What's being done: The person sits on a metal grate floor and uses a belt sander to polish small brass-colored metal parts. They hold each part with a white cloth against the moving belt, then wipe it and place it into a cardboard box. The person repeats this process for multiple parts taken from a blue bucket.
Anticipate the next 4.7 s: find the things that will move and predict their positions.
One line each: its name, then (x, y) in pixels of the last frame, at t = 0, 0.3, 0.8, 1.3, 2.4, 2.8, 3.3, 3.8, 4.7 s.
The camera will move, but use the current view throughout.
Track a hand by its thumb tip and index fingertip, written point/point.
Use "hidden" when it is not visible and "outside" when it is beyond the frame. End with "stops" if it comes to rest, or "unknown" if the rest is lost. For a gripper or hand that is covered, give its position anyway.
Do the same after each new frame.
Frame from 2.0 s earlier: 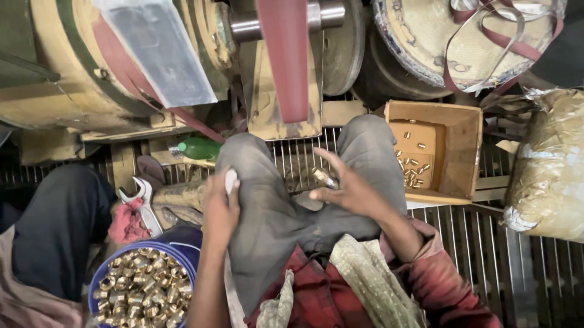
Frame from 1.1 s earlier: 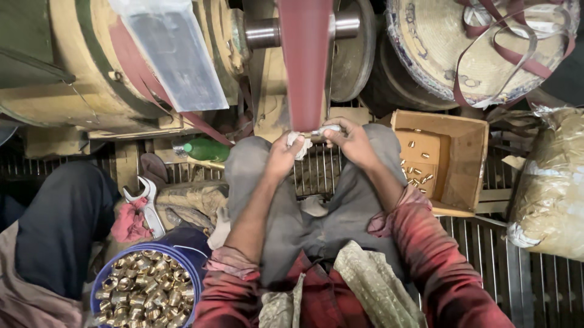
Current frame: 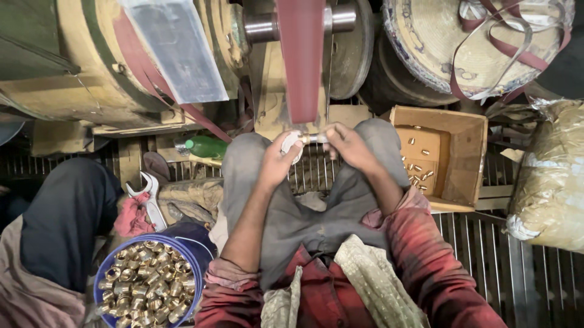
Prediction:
white cloth: (292, 146) (292, 137) (297, 142) (293, 146) (297, 144) (293, 144) (297, 141) (297, 140) (292, 164)
silver metal holder rod: (321, 138) (324, 125) (328, 128) (328, 135) (324, 131) (330, 134) (328, 129) (323, 132) (349, 154)
small brass fitting: (308, 138) (306, 128) (309, 134) (308, 138) (310, 134) (309, 137) (308, 132) (310, 133) (347, 148)
left hand: (300, 144)/(298, 134) (297, 131)/(300, 127) (300, 133)/(303, 128) (297, 141)/(299, 133) (303, 134)/(306, 127) (300, 144)/(300, 134) (301, 134)/(305, 128) (302, 133)/(305, 129) (297, 167)/(294, 147)
right hand: (326, 133)/(322, 135) (318, 126)/(316, 121) (317, 126)/(317, 124) (323, 140)/(323, 129) (324, 114)/(320, 129) (325, 140)/(325, 129) (321, 127)/(321, 124) (323, 118)/(318, 127) (349, 158)/(349, 147)

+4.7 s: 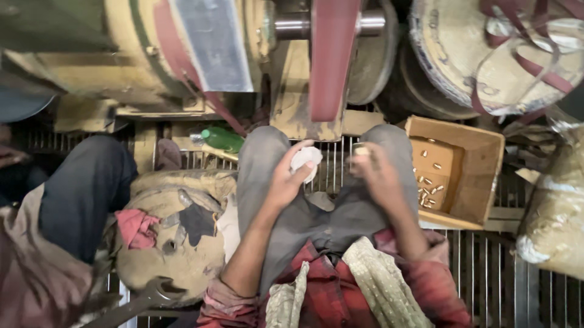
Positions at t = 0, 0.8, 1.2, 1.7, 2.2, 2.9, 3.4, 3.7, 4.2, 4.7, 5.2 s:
white cloth: (306, 161) (255, 159) (239, 175) (230, 199) (169, 242) (174, 231) (267, 198) (279, 199) (286, 180) (239, 183) (249, 168)
silver metal holder rod: (362, 157) (453, 159) (431, 135) (410, 140) (410, 141) (368, 159) (305, 184) (300, 187) (330, 174) (364, 164) (358, 163)
small brass fitting: hidden hidden hidden hidden hidden hidden (279, 187) (287, 188) (313, 171) (343, 156) (332, 159)
left hand: (311, 165)/(309, 145) (259, 159)/(254, 148) (242, 173)/(236, 163) (238, 187)/(241, 188) (173, 244)/(162, 233) (180, 216)/(172, 200) (280, 200)/(277, 175) (276, 206)/(288, 177) (289, 184)/(288, 160) (232, 187)/(220, 170) (255, 171)/(253, 158)
right hand: (363, 160)/(363, 150) (441, 149)/(439, 159) (418, 130)/(415, 131) (394, 138)/(395, 140) (394, 139)/(395, 140) (359, 165)/(351, 148) (301, 192)/(298, 176) (301, 195)/(297, 180) (326, 174)/(321, 168) (356, 167)/(355, 156) (350, 168)/(347, 157)

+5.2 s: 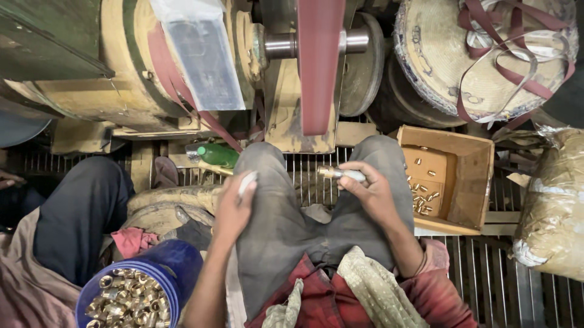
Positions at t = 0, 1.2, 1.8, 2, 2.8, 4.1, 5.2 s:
white cloth: (246, 183) (311, 151) (310, 146) (312, 150) (308, 155) stops
silver metal holder rod: (352, 175) (343, 137) (342, 134) (343, 137) (340, 142) stops
small brass fitting: (327, 172) (326, 141) (324, 136) (325, 139) (320, 145) stops
left hand: (252, 187)/(250, 174) (321, 133)/(326, 138) (322, 135)/(323, 124) (320, 142)/(322, 132) (314, 146)/(317, 144) stops
right hand: (345, 180)/(341, 169) (332, 137)/(335, 137) (338, 139)/(338, 128) (338, 143)/(340, 131) (330, 140)/(329, 138) stops

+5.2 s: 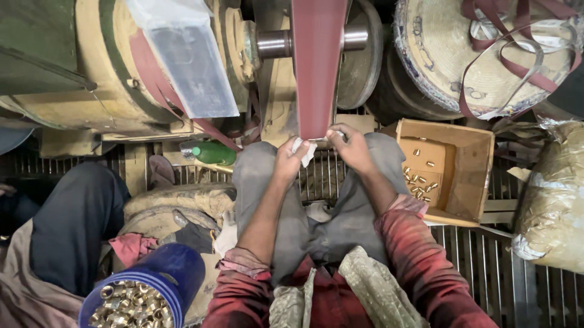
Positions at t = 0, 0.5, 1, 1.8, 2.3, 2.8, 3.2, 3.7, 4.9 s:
white cloth: (305, 150) (303, 147) (248, 195) (112, 280) (259, 210) (257, 202) (295, 185) (302, 154) (302, 156)
silver metal holder rod: (336, 135) (327, 134) (412, 142) (433, 143) (281, 202) (291, 195) (332, 174) (335, 142) (332, 147)
small brass fitting: (317, 139) (311, 136) (410, 133) hidden hidden hidden hidden hidden hidden
small brass fitting: hidden hidden hidden hidden (268, 206) (273, 200) (310, 174) (316, 144) (317, 147)
left hand: (309, 139)/(313, 136) (307, 137)/(311, 135) (255, 193)/(254, 183) (141, 265)/(124, 264) (267, 215)/(262, 198) (267, 208)/(263, 192) (304, 183)/(302, 169) (308, 148)/(310, 143) (309, 153)/(308, 142)
right hand: (328, 131)/(325, 132) (329, 115)/(325, 138) (402, 147)/(402, 147) (421, 150)/(427, 143) (279, 211)/(273, 198) (286, 195)/(283, 194) (327, 175)/(322, 173) (332, 145)/(328, 137) (334, 138)/(330, 147)

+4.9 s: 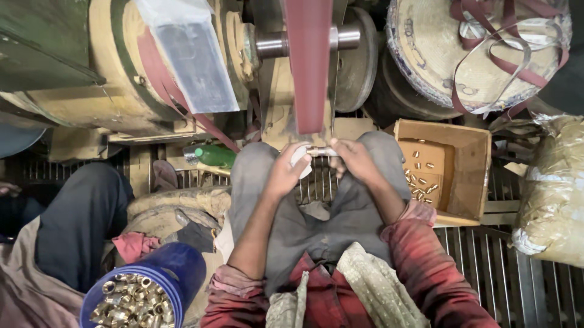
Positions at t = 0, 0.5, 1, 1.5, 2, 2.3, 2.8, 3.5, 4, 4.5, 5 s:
white cloth: (301, 159) (303, 154) (305, 152) (303, 151) (304, 152) (305, 153) (305, 150) (304, 151) (305, 152) (302, 151) (236, 203)
silver metal holder rod: (330, 150) (335, 139) (335, 138) (333, 137) (332, 138) (334, 139) (328, 137) (335, 138) (336, 136) (326, 141) (419, 149)
small brass fitting: (316, 150) (317, 143) (316, 143) (316, 141) (313, 141) (314, 143) (314, 140) (316, 140) (316, 141) (313, 142) (419, 140)
left hand: (308, 156)/(307, 145) (308, 145)/(310, 142) (308, 141)/(311, 140) (309, 144)/(310, 140) (309, 144)/(311, 141) (310, 145)/(311, 139) (310, 141)/(313, 137) (310, 144)/(312, 140) (311, 142)/(313, 138) (309, 145)/(311, 141) (246, 200)/(241, 190)
right hand: (332, 141)/(328, 151) (328, 138)/(325, 137) (325, 134)/(324, 135) (325, 139)/(324, 133) (326, 141)/(326, 134) (325, 139)/(324, 135) (327, 123)/(323, 135) (326, 142)/(328, 133) (324, 132)/(324, 133) (326, 132)/(324, 142) (408, 147)/(412, 146)

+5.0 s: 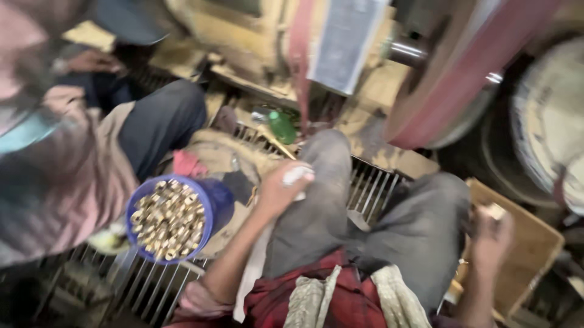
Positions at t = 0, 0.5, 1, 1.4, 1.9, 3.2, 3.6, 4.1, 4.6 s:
white cloth: (297, 177) (189, 194) (174, 193) (217, 183) (336, 195) (373, 165) stops
silver metal holder rod: (489, 219) (476, 249) (509, 247) (427, 204) (362, 207) (411, 166) stops
small brass fitting: hidden hidden hidden hidden (352, 199) (390, 161) stops
left hand: (308, 179)/(307, 168) (200, 197)/(188, 188) (184, 196)/(172, 191) (220, 173)/(227, 166) (348, 198)/(355, 191) (383, 158)/(387, 157) (384, 157)/(388, 154) (381, 162)/(383, 158) (380, 160)/(384, 157)
right hand: (479, 211)/(482, 212) (467, 236)/(470, 240) (500, 243)/(499, 241) (418, 212)/(429, 197) (363, 210)/(358, 205) (402, 160)/(400, 157) (403, 155)/(400, 155) (402, 170)/(407, 161) (402, 161)/(402, 157)

